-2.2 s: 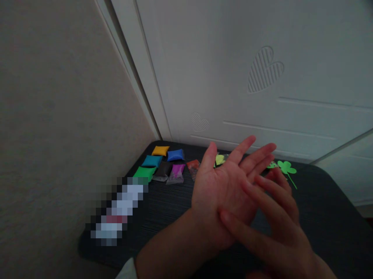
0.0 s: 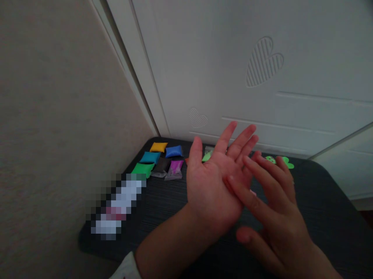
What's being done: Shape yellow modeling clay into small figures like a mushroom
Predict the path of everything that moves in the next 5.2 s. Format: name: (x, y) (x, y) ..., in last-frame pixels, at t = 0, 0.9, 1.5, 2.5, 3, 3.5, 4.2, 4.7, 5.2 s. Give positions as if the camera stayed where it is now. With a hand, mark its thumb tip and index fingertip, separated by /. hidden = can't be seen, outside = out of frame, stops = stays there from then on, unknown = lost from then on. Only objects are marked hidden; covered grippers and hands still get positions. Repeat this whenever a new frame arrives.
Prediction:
orange-brown clay roll: (228, 184) (230, 184) (226, 183) hidden hidden (233, 180) (233, 181) (232, 188) (231, 194)
left hand: (202, 136)/(238, 122) (204, 136)/(238, 123) (207, 138)/(241, 125) (212, 139)/(247, 128) (213, 139)/(248, 127) (213, 139)/(248, 128) (212, 141)/(249, 130) (210, 140)/(247, 128) (211, 140)/(250, 129)
right hand: (230, 240)/(225, 185) (229, 249)/(226, 184) (229, 253)/(226, 183) (232, 264)/(224, 186) (233, 259)/(226, 183) (234, 248)/(227, 180) (246, 234)/(239, 172) (241, 234)/(235, 178) (249, 235)/(239, 173)

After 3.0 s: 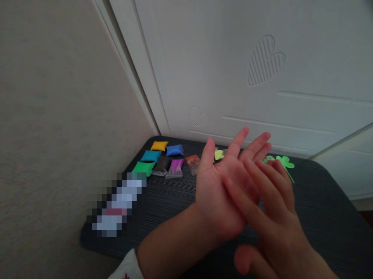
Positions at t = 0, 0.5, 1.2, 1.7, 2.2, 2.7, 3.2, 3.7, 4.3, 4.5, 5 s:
orange-brown clay roll: hidden (234, 179) (234, 179) (233, 186) (232, 192) (230, 198) (236, 198) (238, 196) (240, 188) (237, 186) (233, 180)
left hand: (214, 138)/(249, 126) (214, 137)/(249, 126) (213, 139)/(250, 128) (211, 138)/(248, 127) (212, 139)/(251, 128) (215, 139)/(255, 130) (221, 144)/(257, 135) (220, 143)/(256, 135) (218, 144)/(255, 134) (214, 142)/(249, 130) (209, 139)/(240, 126)
right hand: (234, 256)/(227, 181) (235, 245)/(228, 178) (247, 231)/(240, 170) (242, 232)/(236, 176) (250, 232)/(240, 172) (253, 232)/(240, 184) (246, 204)/(242, 199) (243, 204)/(242, 200) (251, 209)/(246, 185) (246, 231)/(239, 177) (239, 243)/(234, 182)

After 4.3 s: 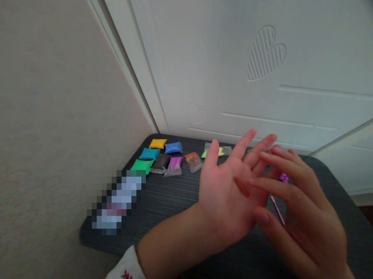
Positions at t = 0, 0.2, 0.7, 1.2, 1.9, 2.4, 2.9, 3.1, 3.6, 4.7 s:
orange-brown clay roll: (242, 186) (239, 184) (235, 178) (236, 182) (232, 179) (230, 178) (237, 177) (236, 178) (233, 180) (235, 177)
left hand: (219, 140)/(257, 129) (215, 138)/(251, 125) (209, 136)/(242, 121) (209, 137)/(247, 122) (212, 136)/(249, 123) stops
right hand: (253, 207)/(248, 182) (249, 230)/(241, 175) (241, 242)/(236, 179) (255, 247)/(243, 173) (238, 251)/(229, 180) (239, 248)/(232, 179) (239, 239)/(233, 175) (238, 254)/(229, 181) (243, 253)/(233, 179) (241, 253)/(234, 177)

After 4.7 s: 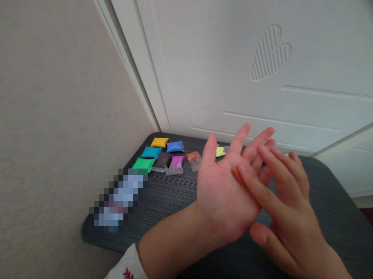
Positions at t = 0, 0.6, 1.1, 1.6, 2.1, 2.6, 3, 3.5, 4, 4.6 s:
orange-brown clay roll: (238, 176) (231, 177) (235, 176) (239, 176) (238, 176) (236, 176) (239, 175) (242, 174) (261, 188) (282, 177)
left hand: (216, 135)/(251, 123) (218, 136)/(253, 125) (219, 137)/(255, 126) (219, 136)/(255, 125) (221, 136)/(256, 126) (221, 136)/(256, 127) (221, 136)/(255, 126) (220, 135)/(258, 126) (248, 145)/(302, 146) (251, 139)/(283, 143)
right hand: (243, 250)/(236, 176) (244, 249)/(234, 177) (243, 264)/(234, 182) (242, 249)/(237, 176) (238, 259)/(230, 180) (239, 248)/(234, 176) (238, 259)/(232, 179) (253, 233)/(247, 167) (274, 191)/(259, 177) (289, 187)/(282, 176)

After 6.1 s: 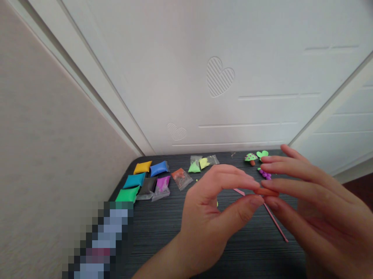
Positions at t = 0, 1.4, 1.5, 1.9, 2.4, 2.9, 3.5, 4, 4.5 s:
orange-brown clay roll: (266, 192) (268, 195) (268, 196) (267, 195) (265, 195) (264, 195) (264, 194) (273, 188) (254, 184)
left hand: (257, 201)/(264, 188) (261, 203)/(261, 186) (261, 203)/(264, 191) (261, 204)/(263, 189) (257, 206)/(269, 194) (257, 204)/(264, 189) (256, 202)/(266, 190) (226, 178)/(226, 161) (219, 195)/(221, 195)
right hand: (265, 200)/(265, 190) (267, 203)/(267, 193) (267, 204)/(268, 194) (266, 202)/(266, 192) (269, 204)/(257, 187) (261, 202)/(263, 191) (261, 201)/(264, 190) (270, 193)/(271, 184) (255, 192)/(251, 184)

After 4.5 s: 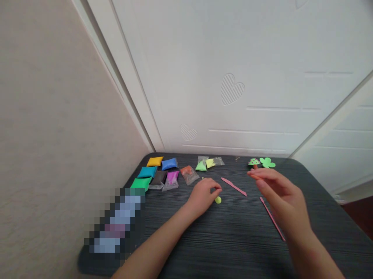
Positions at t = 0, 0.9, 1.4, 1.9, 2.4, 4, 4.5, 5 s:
orange-brown clay roll: (254, 176) hidden hidden hidden (222, 190) hidden hidden (224, 192)
yellow clay mushroom cap: (219, 200) (218, 201) (217, 199) (211, 192) (209, 184) (209, 189) (204, 187) (207, 187)
left hand: (223, 189)/(224, 190) (220, 201)/(222, 203) (219, 200)/(222, 201) (212, 192)/(216, 191) (207, 184)/(207, 183) (208, 188)/(211, 189) stops
right hand: (254, 182)/(252, 176) (231, 186)/(227, 186) unknown

